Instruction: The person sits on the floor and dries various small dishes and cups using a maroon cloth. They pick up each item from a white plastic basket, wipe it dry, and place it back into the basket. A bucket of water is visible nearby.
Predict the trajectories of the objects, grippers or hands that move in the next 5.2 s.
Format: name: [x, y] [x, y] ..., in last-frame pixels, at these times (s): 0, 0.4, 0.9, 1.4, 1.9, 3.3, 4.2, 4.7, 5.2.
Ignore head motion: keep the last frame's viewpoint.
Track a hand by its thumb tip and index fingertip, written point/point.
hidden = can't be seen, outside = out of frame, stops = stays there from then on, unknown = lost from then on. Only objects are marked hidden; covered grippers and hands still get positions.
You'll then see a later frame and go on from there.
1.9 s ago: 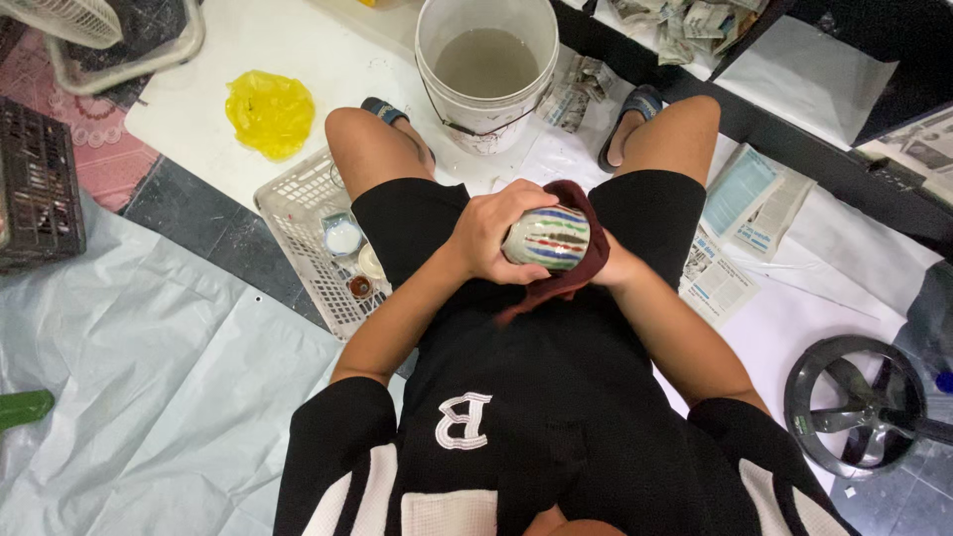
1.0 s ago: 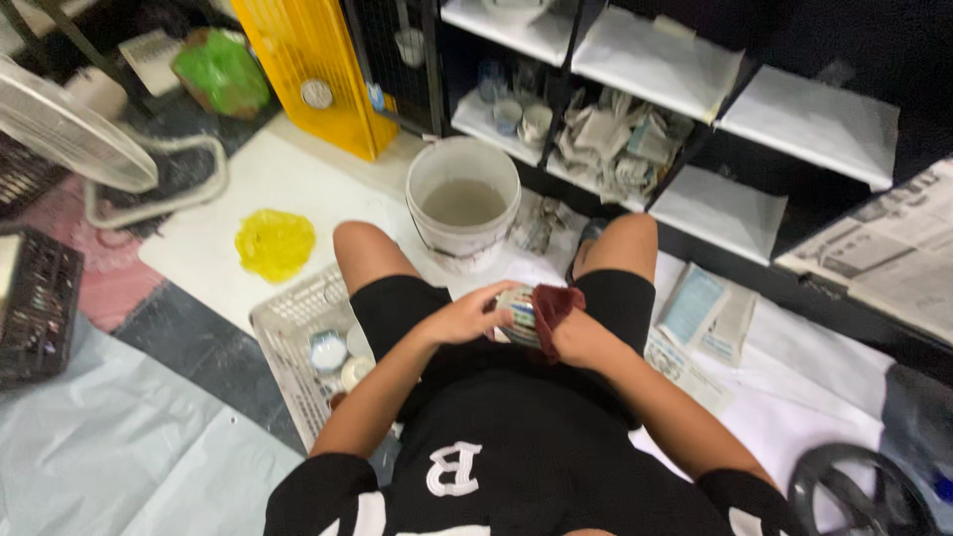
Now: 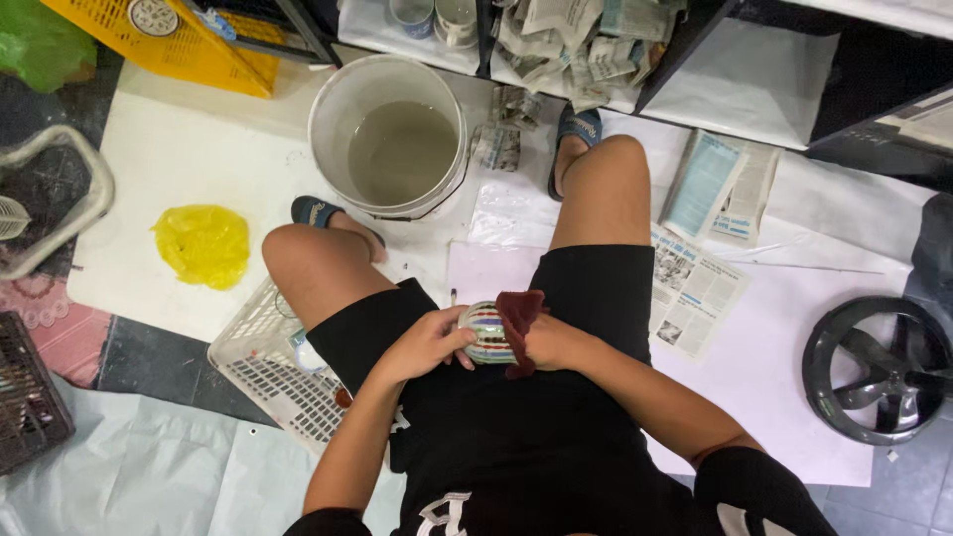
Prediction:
striped ceramic cup: [487, 332] [472, 336] [462, 355] [470, 371] [458, 352] [474, 352] [393, 155] hidden hidden
maroon cloth: [520, 325] [510, 329] [508, 330] [509, 371] [507, 331] [511, 356] [484, 292] [472, 294] [471, 271]
left hand: [476, 336]/[488, 319] [483, 371]/[487, 323] [461, 354]/[469, 344] [469, 423]/[456, 335] [428, 387]/[452, 333] [469, 382]/[476, 307] [413, 159]/[379, 142] unknown
right hand: [509, 377]/[482, 339] [490, 396]/[459, 353] [504, 351]/[480, 333] [488, 404]/[452, 353] [485, 369]/[453, 337] [490, 397]/[463, 356] [464, 278]/[452, 284] [439, 297]/[458, 300] [447, 288]/[449, 288]

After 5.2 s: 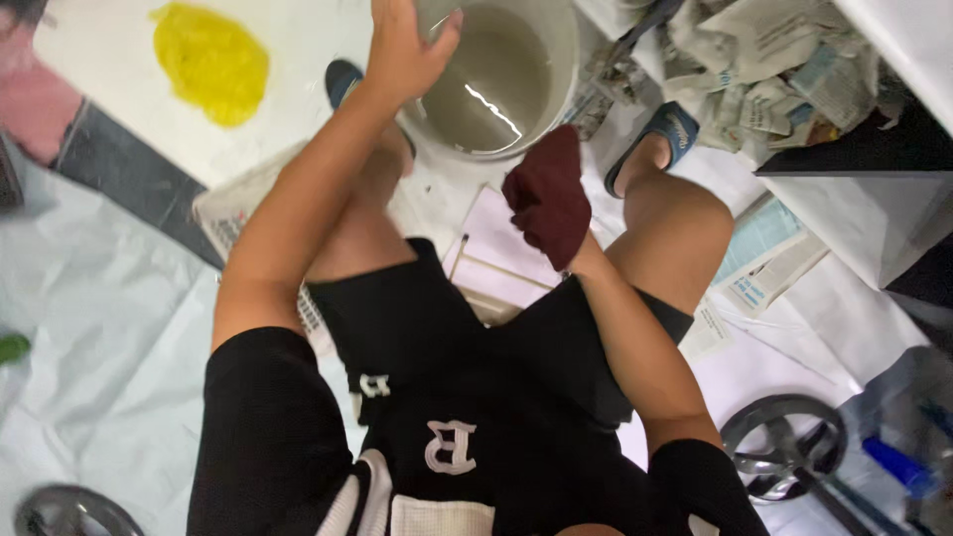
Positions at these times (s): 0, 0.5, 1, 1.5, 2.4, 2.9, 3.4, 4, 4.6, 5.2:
maroon cloth: [548, 195] [512, 303] [366, 348] [362, 356] [359, 361] [406, 360] [507, 327] [477, 315] [500, 285] [483, 238]
small white bowl: [351, 228] [351, 228] [351, 228] [351, 228] [310, 221] [357, 159] [440, 54] [456, 134] [470, 203] [431, 214]
right hand: [509, 204]/[511, 203] [492, 337]/[483, 330] [359, 377]/[345, 363] [358, 380]/[342, 360] [351, 388]/[324, 367] [386, 385]/[356, 353] [476, 346]/[467, 296] [446, 333]/[444, 306] [466, 298]/[469, 281] [480, 276]/[473, 258]

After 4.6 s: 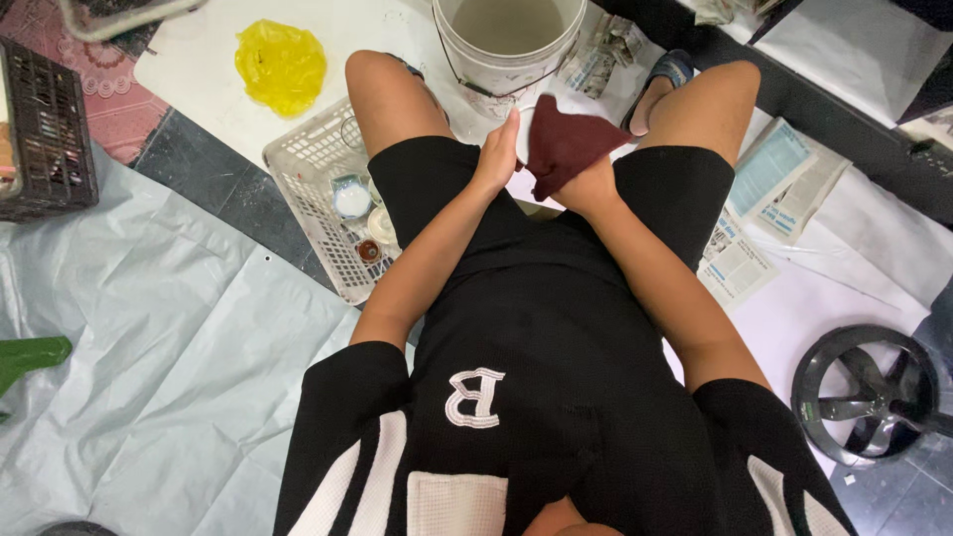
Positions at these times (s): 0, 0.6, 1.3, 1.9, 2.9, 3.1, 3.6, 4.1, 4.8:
maroon cloth: [567, 144] [543, 141] [515, 121] [559, 142] [636, 111] [595, 136] [560, 134] [559, 148] [489, 172]
small white bowl: [526, 134] [494, 139] [507, 158] [526, 142] outside outside hidden hidden hidden
left hand: [511, 112]/[530, 135] [511, 123]/[519, 120] [504, 141]/[498, 113] [539, 147]/[531, 128] outside/[524, 36] outside/[539, 4] outside/[559, 8] outside/[532, 0] [321, 246]/[317, 238]
right hand: [537, 172]/[540, 142] [541, 185]/[535, 160] [559, 138]/[554, 118] [574, 131]/[575, 131] [666, 113]/[640, 109] [613, 141]/[591, 148] [568, 145]/[550, 147] [576, 157]/[558, 163] [515, 167]/[495, 152]

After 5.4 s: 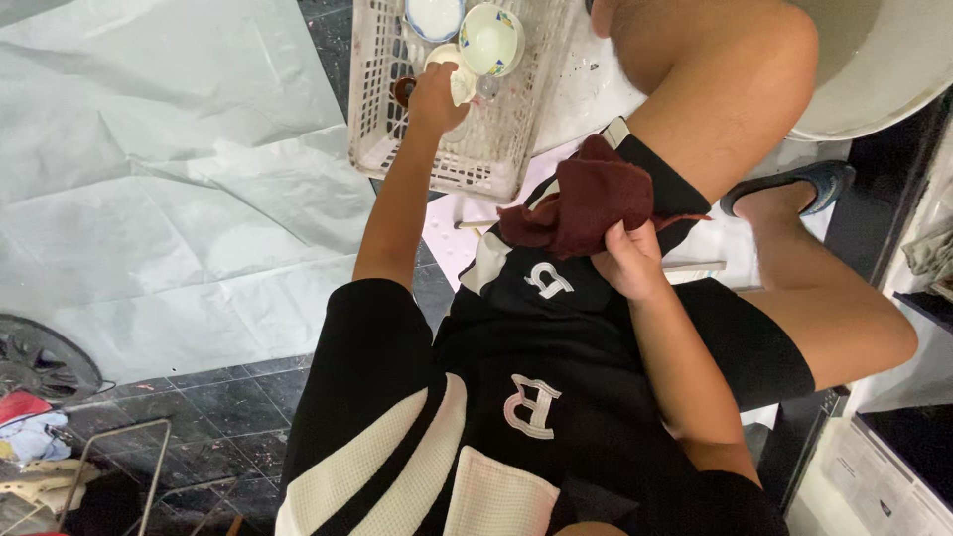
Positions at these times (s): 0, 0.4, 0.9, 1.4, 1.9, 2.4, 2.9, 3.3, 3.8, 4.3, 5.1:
maroon cloth: [588, 204] [574, 210] [526, 232] [574, 245] [694, 209] [766, 222] [741, 247] [763, 211] [760, 227] [773, 272] [720, 238]
small clear stemmed glass: [466, 130] [467, 124] outside [829, 13] [894, 109] [845, 166] [798, 220] [763, 262] [750, 309] [740, 321] hidden
left hand: [462, 102]/[454, 70] [460, 99]/[452, 72] outside outside [893, 42]/outside [775, 176]/[816, 159] [719, 237]/[767, 203] [737, 200]/[772, 166] [721, 229]/[784, 176] [716, 254]/[766, 231] [694, 232]/[752, 224]
right hand: [616, 228]/[594, 192] [603, 235]/[578, 204] [555, 258]/[531, 241] [610, 262]/[584, 225] [696, 238]/[686, 214] [800, 322]/[797, 249] [695, 269]/[761, 231] [744, 233]/[743, 205] [725, 236]/[767, 208] [729, 271]/[767, 271] [685, 254]/[715, 236]

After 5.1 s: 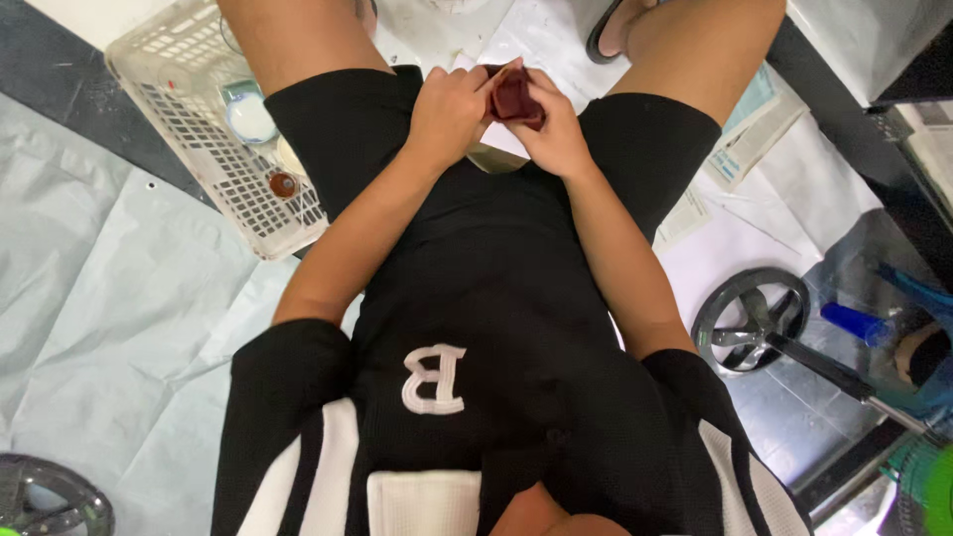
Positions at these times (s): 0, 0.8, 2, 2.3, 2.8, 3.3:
maroon cloth: [512, 97] [524, 107] [553, 90] [528, 83] [489, 117] [503, 165]
small clear stemmed glass: hidden [477, 100] [471, 90] [474, 107] [465, 90] [481, 131]
left hand: [493, 109]/[506, 66] [478, 97]/[476, 96] [450, 53]/[458, 58] [481, 77]/[480, 79] [485, 78]/[473, 77] [497, 107]/[483, 101]
right hand: [509, 129]/[506, 98] [521, 116]/[510, 104] [565, 57]/[567, 42] [575, 22]/[573, 28] [472, 136]/[487, 77] [508, 142]/[486, 139]

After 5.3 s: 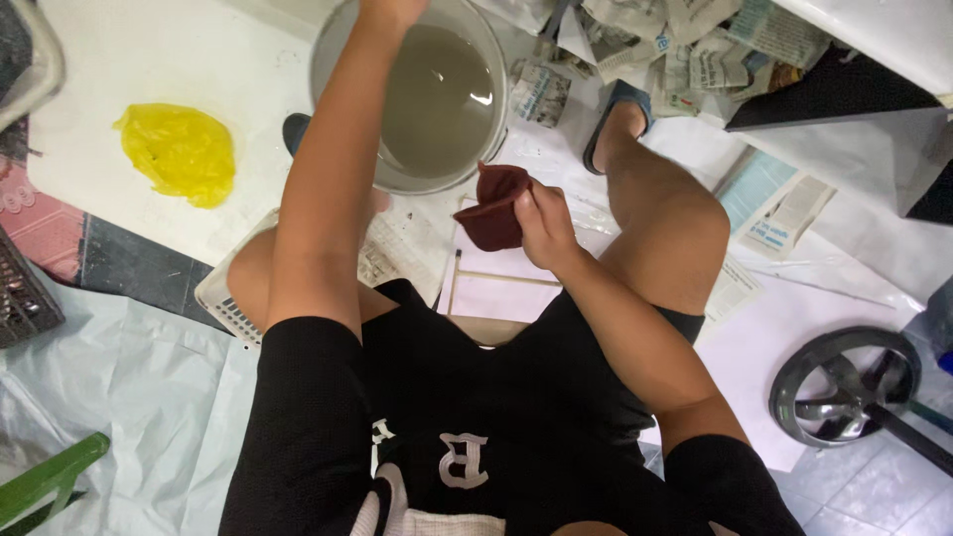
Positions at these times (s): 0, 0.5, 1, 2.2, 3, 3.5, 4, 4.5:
maroon cloth: [493, 208] [503, 198] [494, 194] [385, 340] [418, 338] [400, 345] [496, 290] [471, 239]
blue-rimmed white bowl: [268, 385] [268, 385] [268, 385] [268, 385] [191, 351] [122, 375] [318, 210] [416, 376]
right hand: [520, 192]/[500, 187] [528, 180]/[498, 174] [522, 161]/[498, 167] [388, 309]/[373, 314] [427, 304]/[418, 314] [413, 311]/[394, 319] [553, 275]/[520, 254] [475, 275]/[469, 243]

